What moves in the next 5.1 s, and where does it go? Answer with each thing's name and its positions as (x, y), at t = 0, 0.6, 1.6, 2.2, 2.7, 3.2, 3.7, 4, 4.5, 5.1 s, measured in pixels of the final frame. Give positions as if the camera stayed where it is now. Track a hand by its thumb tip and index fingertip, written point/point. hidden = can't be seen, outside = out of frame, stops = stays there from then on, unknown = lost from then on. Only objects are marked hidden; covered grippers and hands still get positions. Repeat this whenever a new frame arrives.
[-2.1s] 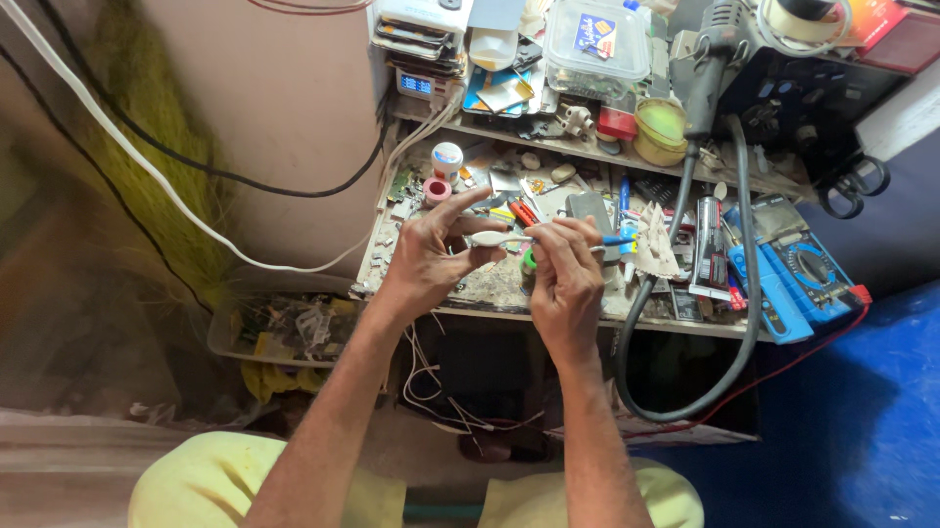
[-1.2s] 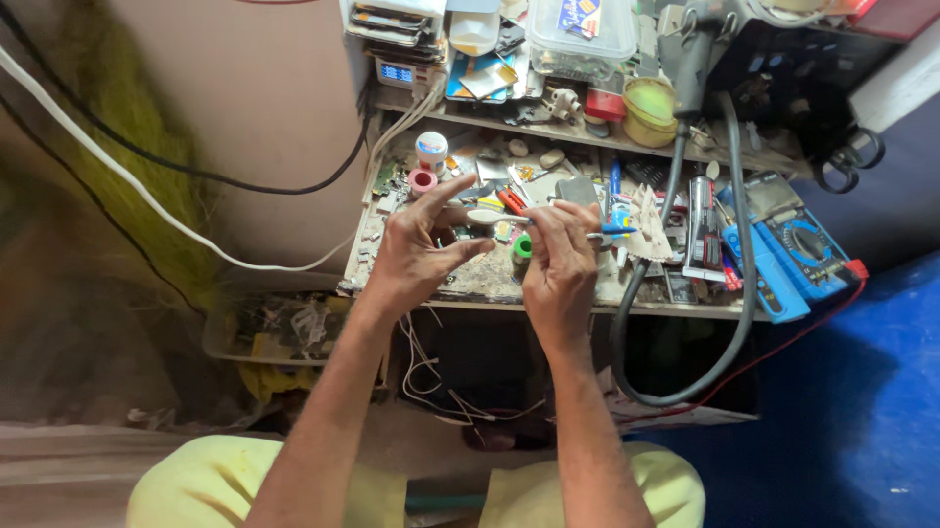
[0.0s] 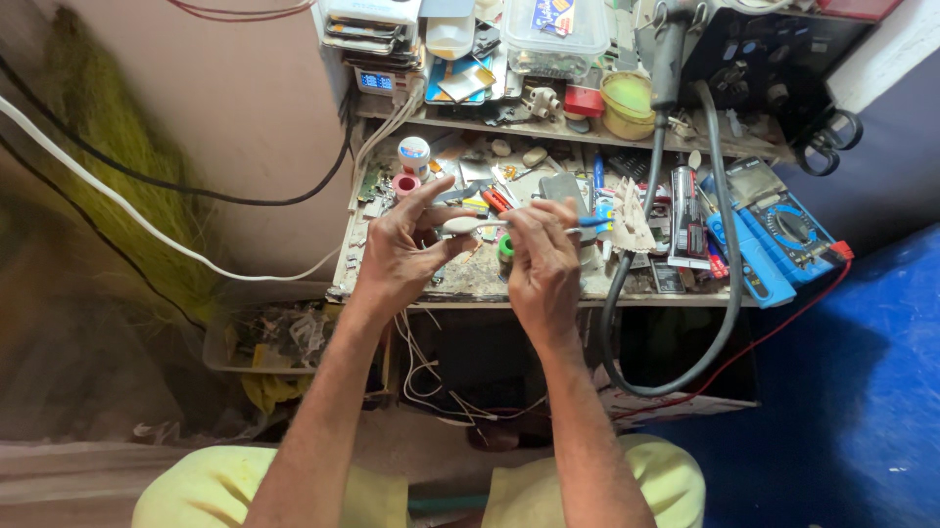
small blue-green circuit board: hidden (472, 239) hidden hidden hidden (451, 227) (467, 224) (480, 230) (472, 238) (464, 236)
left hand: (473, 243)/(453, 175) (478, 253)/(463, 182) (459, 229)/(463, 200) (456, 241)/(454, 170) (456, 248)/(458, 174) (473, 239)/(477, 201) (466, 235)/(479, 193) (477, 260)/(483, 205) (477, 260)/(480, 207) (474, 257)/(470, 207)

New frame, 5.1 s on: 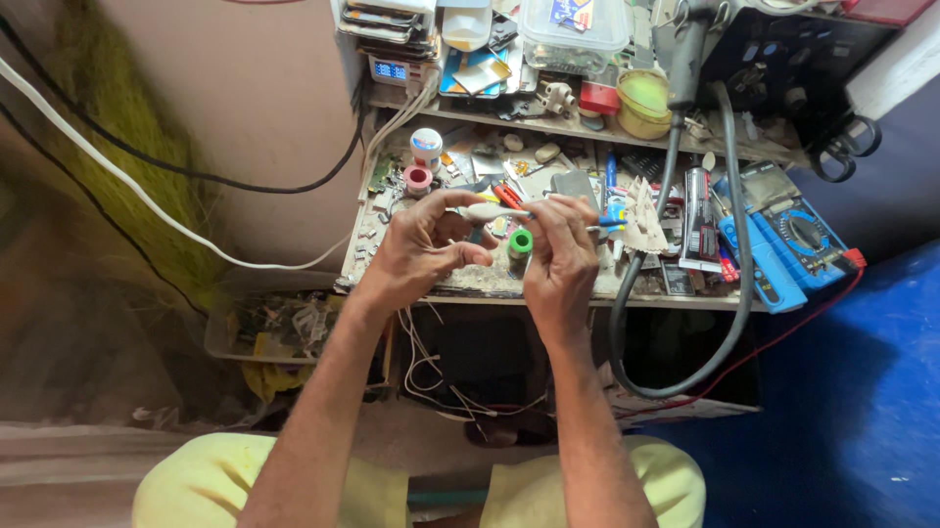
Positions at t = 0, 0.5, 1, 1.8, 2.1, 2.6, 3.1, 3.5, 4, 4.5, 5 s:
small blue-green circuit board: (477, 230) (481, 232) (468, 204) (462, 202) (468, 218) (461, 200) (474, 223) (465, 199) (468, 197) (465, 197) (462, 206)
left hand: (486, 252)/(484, 202) (491, 262)/(489, 208) (487, 237)/(468, 189) (483, 234)/(461, 184) (484, 249)/(472, 194) (484, 235)/(458, 186) (489, 253)/(482, 199) (485, 238)/(461, 187) (454, 202)/(464, 188) (459, 203)/(469, 184) (471, 216)/(453, 196)

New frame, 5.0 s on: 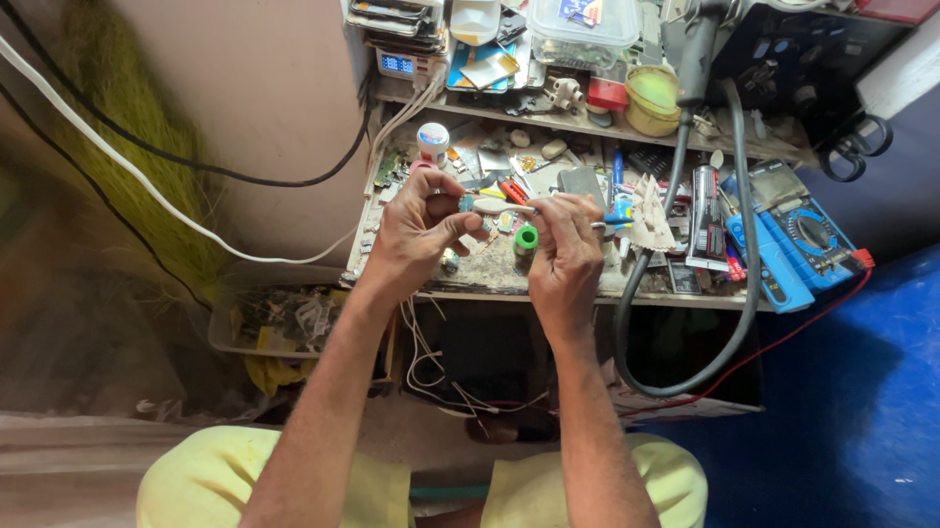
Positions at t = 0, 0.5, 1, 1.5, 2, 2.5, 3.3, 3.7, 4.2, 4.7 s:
left hand: (477, 213)/(459, 193) (475, 219)/(466, 185) (479, 224)/(475, 197) (481, 228)/(484, 194) (475, 222)/(483, 193) (480, 225)/(486, 203) (484, 228)/(485, 206) (486, 229)/(488, 205) (485, 231)/(491, 201) (474, 224)/(489, 192)

